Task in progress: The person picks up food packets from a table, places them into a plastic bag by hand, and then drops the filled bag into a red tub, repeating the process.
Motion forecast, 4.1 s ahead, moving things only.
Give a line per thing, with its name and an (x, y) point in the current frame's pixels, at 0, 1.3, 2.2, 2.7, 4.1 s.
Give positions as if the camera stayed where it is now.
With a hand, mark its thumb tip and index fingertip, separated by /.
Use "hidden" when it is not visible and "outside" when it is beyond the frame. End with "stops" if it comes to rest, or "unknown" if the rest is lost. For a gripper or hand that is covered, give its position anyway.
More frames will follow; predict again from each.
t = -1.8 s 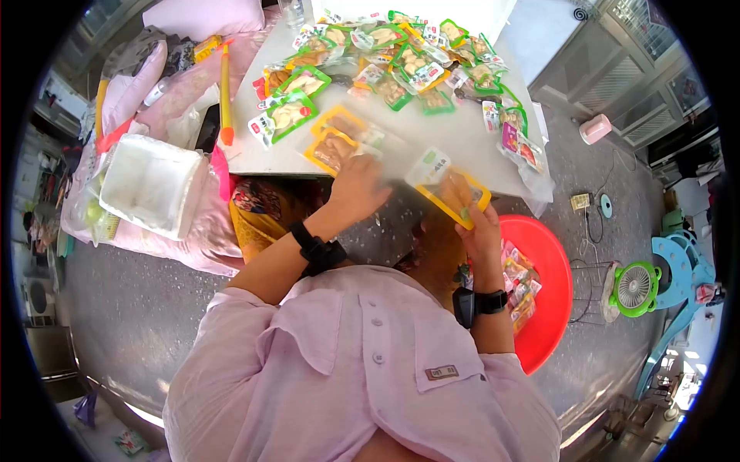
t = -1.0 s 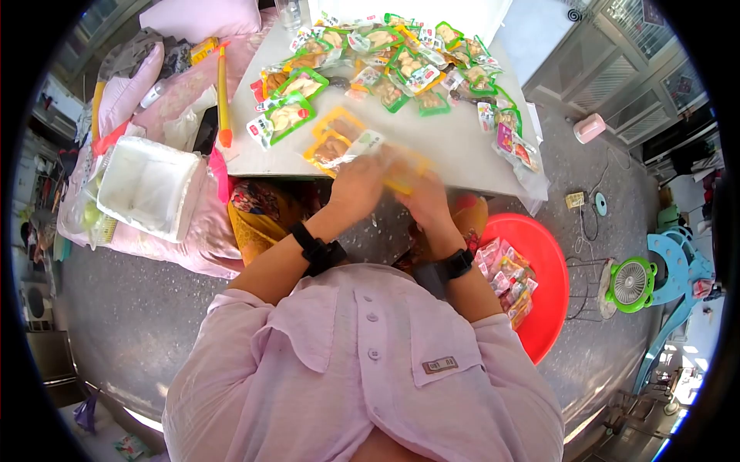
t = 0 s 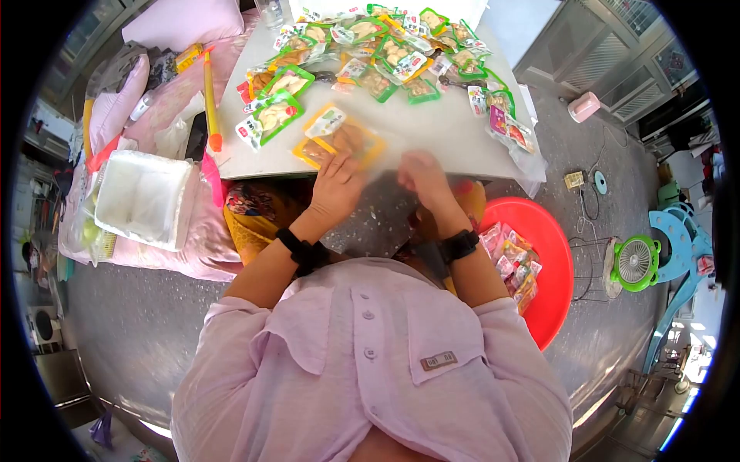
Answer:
yellow snack packet with white top: (345, 135) (537, 237) hidden hidden hidden
clear plastic bag with yellow packets: (347, 141) (534, 239) (484, 260) hidden hidden
clear plastic zip bag: hidden hidden hidden (175, 180) (291, 158)
left hand: (357, 185)/(363, 175) (334, 194)/(340, 190) (281, 191)/(283, 189) (178, 191)/(170, 182) (315, 191)/(312, 191)
right hand: (404, 161)/(402, 159) (554, 248)/(554, 248) (472, 279)/(472, 275) (481, 203)/(484, 197) (342, 175)/(341, 171)

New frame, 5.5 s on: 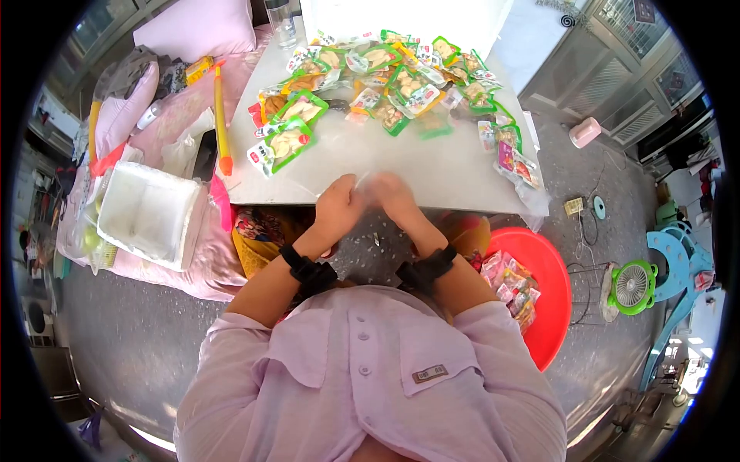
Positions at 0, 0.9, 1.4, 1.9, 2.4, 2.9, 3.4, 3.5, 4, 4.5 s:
clear plastic zip bag: (330, 167) (342, 151) (342, 155) (333, 162) (344, 167) (353, 169) (354, 168) (359, 169) (367, 166) (384, 174)
small green snack packet: (432, 122) (428, 127) (415, 167) (411, 185) (420, 191) (412, 178) (398, 177) (391, 171) (383, 164) (385, 169)
left hand: (358, 192)/(355, 183) (369, 181)/(368, 177) (370, 183)/(369, 175) (374, 183)/(367, 176) (385, 188)/(381, 176) (386, 185)/(388, 175) (390, 189)/(393, 174) (395, 189)/(394, 185) (402, 197)/(406, 184) (375, 149)/(376, 141)
right hand: (374, 182)/(369, 187) (420, 132)/(427, 128) (419, 159)/(433, 144) (429, 173)/(429, 170) (441, 178)/(437, 175) (432, 171)/(429, 171) (418, 181)/(412, 182) (417, 175)/(410, 175) (412, 175)/(408, 180) (420, 180)/(422, 170)

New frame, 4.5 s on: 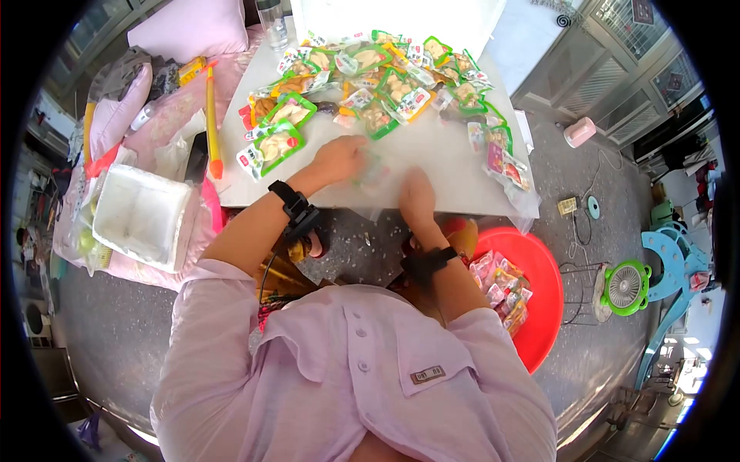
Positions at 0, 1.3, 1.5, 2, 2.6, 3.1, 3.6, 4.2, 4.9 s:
clear plastic zip bag: (370, 178) (366, 180) (366, 180) (366, 180) (358, 172) (356, 170) (352, 177) (353, 175) (347, 168)
small green snack packet: (370, 173) (365, 175) (365, 175) (365, 175) (358, 170) (360, 167) (359, 171) (363, 168) (359, 161)
small green snack packet: (373, 115) (377, 115) (378, 114) (404, 140) (433, 210) (421, 202) (365, 182) (345, 180) (336, 175)
left hand: (362, 153)/(363, 144) (372, 114)/(370, 110) (370, 112)/(368, 109) (385, 126)/(385, 121) (381, 207)/(376, 197) (385, 195)/(381, 195) (385, 203)/(382, 199) (382, 213)/(384, 200) (371, 207)/(378, 187)
right hand: (407, 182)/(409, 173) (406, 183)/(407, 175) (406, 183)/(407, 175) (421, 172)/(427, 163) (455, 208)/(449, 201) (438, 200)/(434, 191) (387, 188)/(382, 186) (386, 199)/(385, 207) (467, 131)/(481, 129)

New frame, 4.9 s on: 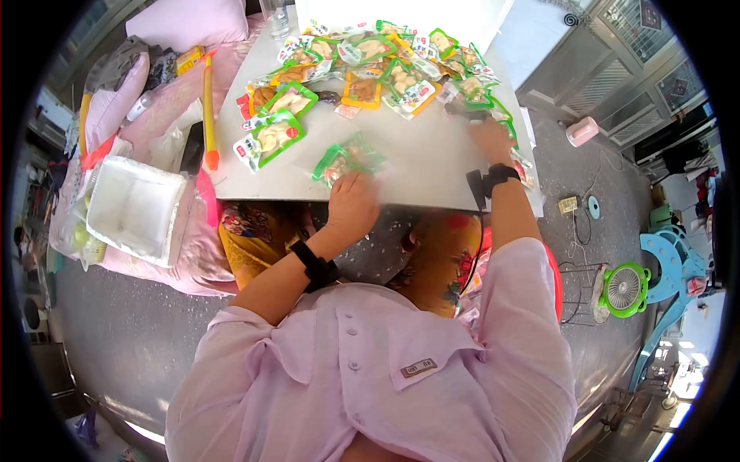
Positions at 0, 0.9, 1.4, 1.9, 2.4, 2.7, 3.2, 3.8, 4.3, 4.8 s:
clear plastic zip bag: (349, 161) (349, 164) (349, 162) (351, 166) (347, 167) (347, 167) (356, 168) (361, 174) (387, 173) (390, 261)
small green snack packet: (491, 132) (419, 166) (425, 168) (420, 193) (398, 175) (380, 177) (364, 162) (365, 170) (385, 177) (403, 266)
left hand: (373, 202)/(381, 181) (373, 206)/(379, 185) (372, 202)/(379, 183) (375, 199)/(379, 189) (375, 201)/(375, 195) (374, 203)/(373, 197) (379, 209)/(380, 203) (362, 226)/(374, 212) (358, 157)/(364, 147) (395, 234)/(399, 232)
right hand: (473, 126)/(488, 124) (426, 164)/(435, 159) (427, 153)/(437, 150) (441, 197)/(441, 191) (410, 190)/(405, 182) (391, 203)/(384, 206) (379, 193)/(376, 198) (413, 193)/(411, 176) (436, 165)/(435, 159) (421, 258)/(424, 248)

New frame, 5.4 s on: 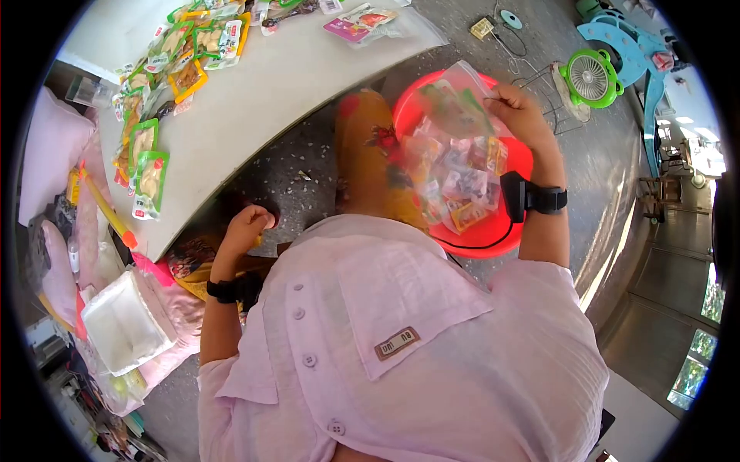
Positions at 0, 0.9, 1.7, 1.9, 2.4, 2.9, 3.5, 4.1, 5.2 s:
clear plastic zip bag: (454, 110) (440, 175) hidden hidden hidden hidden hidden hidden hidden
large green packet of pale slices: (149, 185) (149, 185) (149, 185) (149, 185) (147, 186) (184, 163) (216, 140) stops
large green packet of pale slices: (142, 144) (142, 144) (142, 144) (142, 144) (140, 149) (177, 117) (235, 91) stops
red snack packet: (108, 191) (108, 191) (108, 191) (108, 191) (107, 189) (130, 171) (172, 132) stops
orange snack packet: (112, 172) (112, 172) (112, 172) (112, 172) (112, 171) (136, 150) (171, 115) stops
left hand: (265, 217)/(267, 218) (273, 244)/(271, 242) (164, 243)/(161, 239) (130, 278)/(124, 277) (136, 172)/(120, 171) (179, 139)/(155, 135) (141, 172)/(134, 169) (141, 316)/(144, 317) (138, 319)/(139, 320)
right hand: (488, 104)/(486, 105) (448, 205)/(447, 202) (338, 114)/(336, 110) (331, 121)/(327, 117) (330, 122)/(327, 118) (326, 123)/(322, 119) (328, 123)/(324, 119) stops

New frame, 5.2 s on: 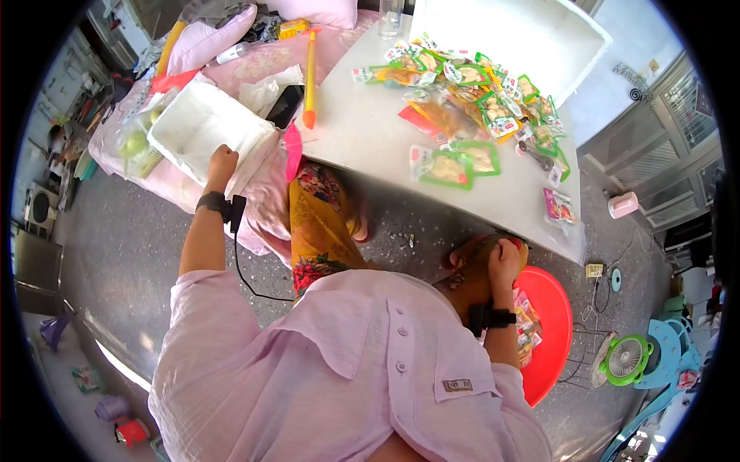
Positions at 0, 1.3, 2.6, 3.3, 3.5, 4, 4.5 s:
large green packet of pale slices: (442, 167) (442, 167) (450, 183) (458, 181) (460, 179) (454, 184) (434, 173)
clear plastic zip bag: (231, 148) (238, 117) (366, 135) (385, 149) (386, 149) (389, 150) (395, 150)
left hand: (232, 153)/(229, 154) (240, 136)/(237, 125) (397, 164)/(395, 163) (419, 172)/(415, 174) (421, 172)/(416, 173) (424, 176)/(420, 175) (427, 181)/(428, 176)
right hand: (500, 245)/(501, 241) (503, 243)/(504, 239) (436, 200)/(439, 185) (475, 183)/(478, 180) (481, 183)/(485, 179) (469, 192)/(472, 186) (447, 190)/(449, 186)

